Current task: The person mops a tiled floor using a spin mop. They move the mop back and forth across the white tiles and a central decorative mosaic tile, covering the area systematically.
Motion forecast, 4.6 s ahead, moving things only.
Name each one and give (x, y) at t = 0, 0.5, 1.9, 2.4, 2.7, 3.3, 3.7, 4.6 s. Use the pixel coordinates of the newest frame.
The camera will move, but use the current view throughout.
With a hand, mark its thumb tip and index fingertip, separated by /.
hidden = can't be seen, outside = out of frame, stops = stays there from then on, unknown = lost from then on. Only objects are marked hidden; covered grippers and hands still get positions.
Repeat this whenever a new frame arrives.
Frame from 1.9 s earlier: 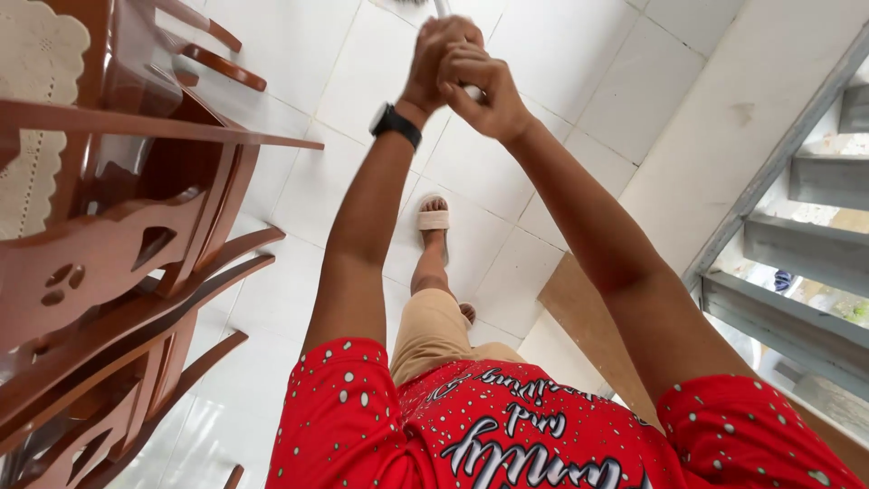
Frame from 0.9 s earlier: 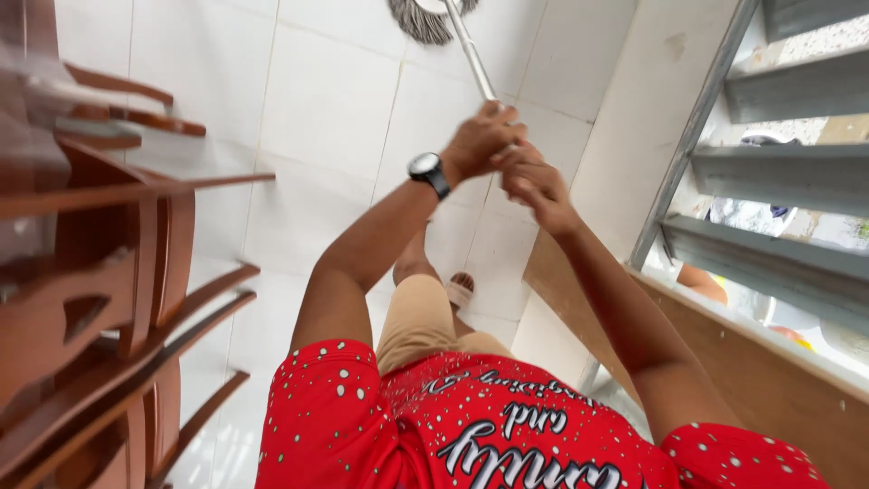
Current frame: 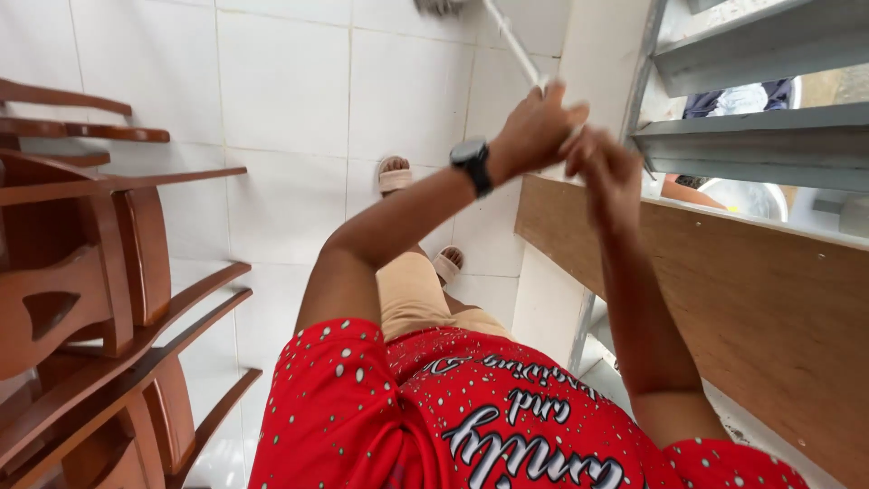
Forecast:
spin mop with grey head and metal handle: (513, 41) outside outside outside (517, 54) outside outside outside
left hand: (587, 127)/(567, 129) (544, 31)/(548, 25) (566, 95)/(551, 104) (475, 40)/(482, 30) (542, 147)/(539, 153) outside (615, 20)/outside outside
right hand: (583, 141)/(573, 179) (514, 11)/(517, 32) (564, 105)/(548, 144) (442, 39)/(451, 60) (528, 154)/(524, 180) outside (588, 1)/(590, 43) outside

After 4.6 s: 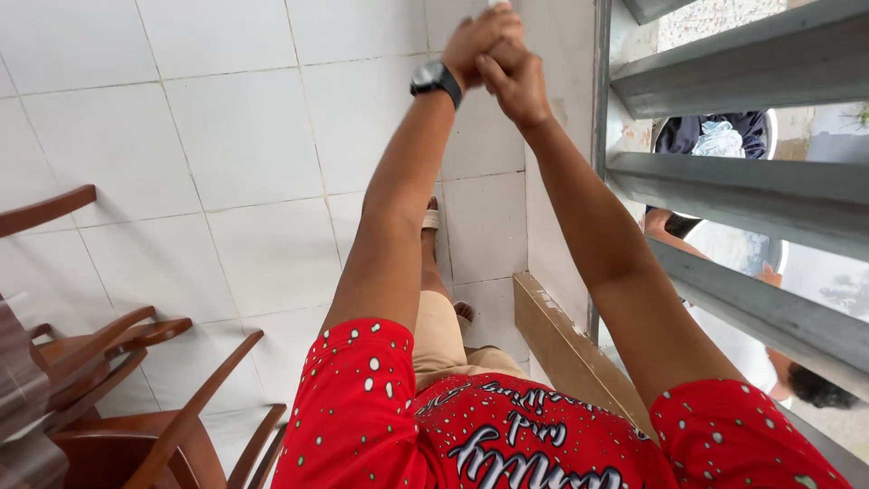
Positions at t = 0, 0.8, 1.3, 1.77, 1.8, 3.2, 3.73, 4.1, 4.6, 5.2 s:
spin mop with grey head and metal handle: (498, 4) (439, 70) outside outside outside outside outside outside outside outside
left hand: (512, 53)/(514, 48) (531, 173)/(530, 168) outside outside outside outside outside outside outside outside
right hand: (480, 58)/(492, 86) (523, 216)/(551, 238) outside outside outside outside outside outside outside outside

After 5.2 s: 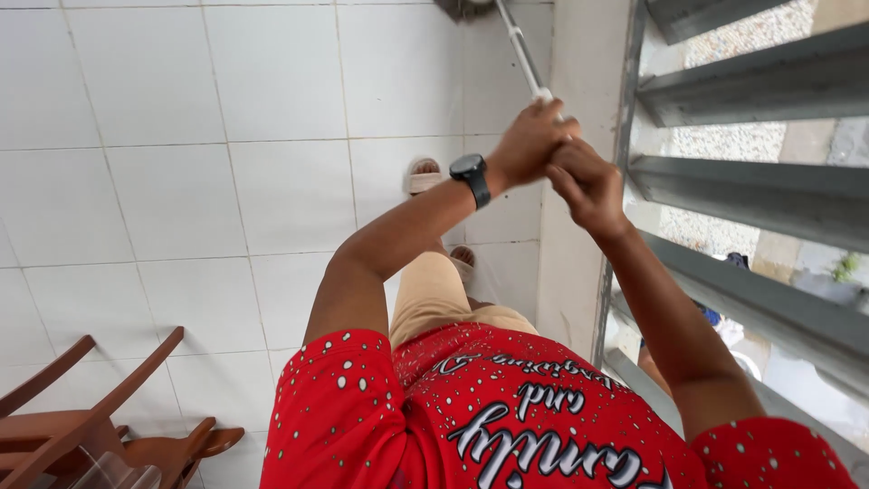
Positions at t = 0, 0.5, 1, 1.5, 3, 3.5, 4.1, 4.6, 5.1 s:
spin mop with grey head and metal handle: (519, 43) outside outside (408, 20) outside outside outside outside outside
left hand: (570, 135)/(559, 149) (579, 121)/(594, 109) outside (482, 154)/(482, 147) outside outside outside outside outside
right hand: (552, 165)/(566, 188) (567, 105)/(564, 137) outside/(476, 8) (445, 174)/(469, 195) outside outside outside outside outside

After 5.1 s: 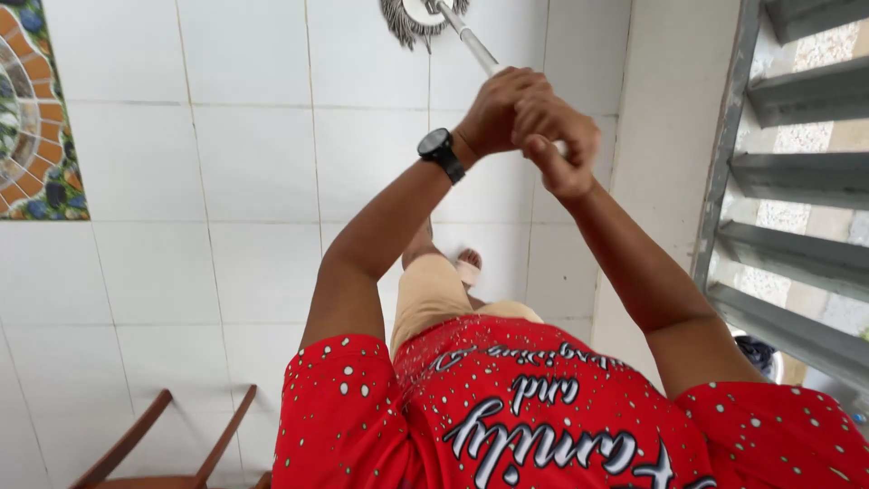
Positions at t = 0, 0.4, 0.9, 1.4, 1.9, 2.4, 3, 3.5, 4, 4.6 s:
spin mop with grey head and metal handle: (466, 35) outside outside outside outside (450, 1) (377, 104) outside (241, 27) (146, 141)
left hand: (549, 107)/(539, 115) outside (499, 92)/(507, 73) outside (562, 61)/(560, 68) outside (468, 200)/(468, 187) (365, 51)/(369, 33) (328, 121)/(335, 119) (299, 209)/(304, 199)
right hand: (532, 133)/(532, 158) outside/(426, 6) (497, 94)/(497, 126) outside (560, 58)/(556, 98) outside (456, 234)/(466, 254) (312, 50)/(328, 80) (272, 148)/(292, 166) (206, 259)/(249, 273)

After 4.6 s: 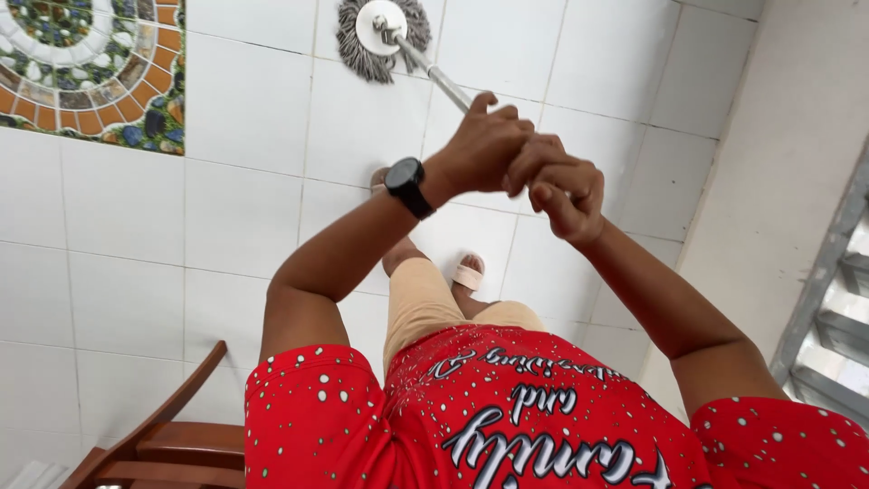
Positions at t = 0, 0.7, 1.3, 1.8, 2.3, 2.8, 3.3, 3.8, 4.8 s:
spin mop with grey head and metal handle: (434, 72) outside outside outside outside outside outside outside outside
left hand: (517, 168)/(526, 158) (428, 1)/outside outside outside outside outside outside outside outside
right hand: (537, 191)/(538, 215) outside/(393, 15) outside outside outside outside outside outside outside

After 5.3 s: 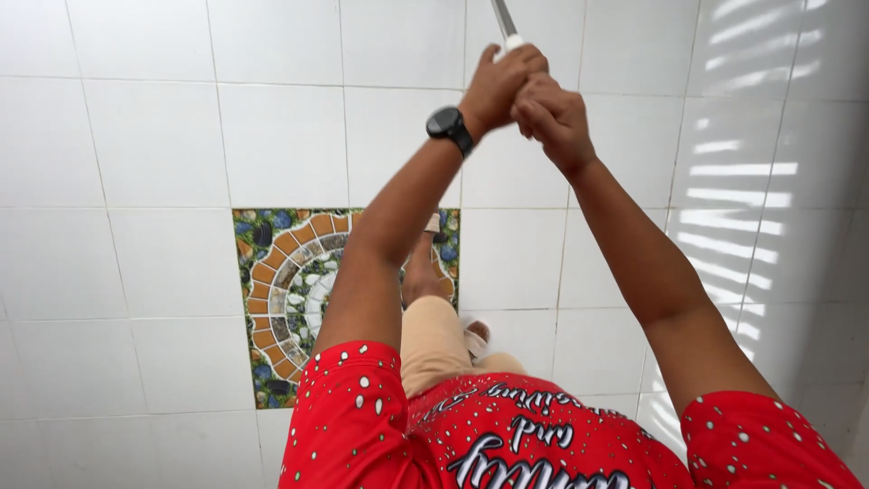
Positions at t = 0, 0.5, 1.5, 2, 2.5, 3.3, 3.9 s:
spin mop with grey head and metal handle: (505, 20) (459, 13) outside outside outside outside hidden
left hand: (538, 95)/(539, 83) (487, 85)/(487, 82) outside outside outside (585, 101)/(596, 80) outside
right hand: (521, 99)/(531, 138) (464, 100)/(484, 131) outside outside/(343, 1) outside (571, 87)/(575, 110) outside

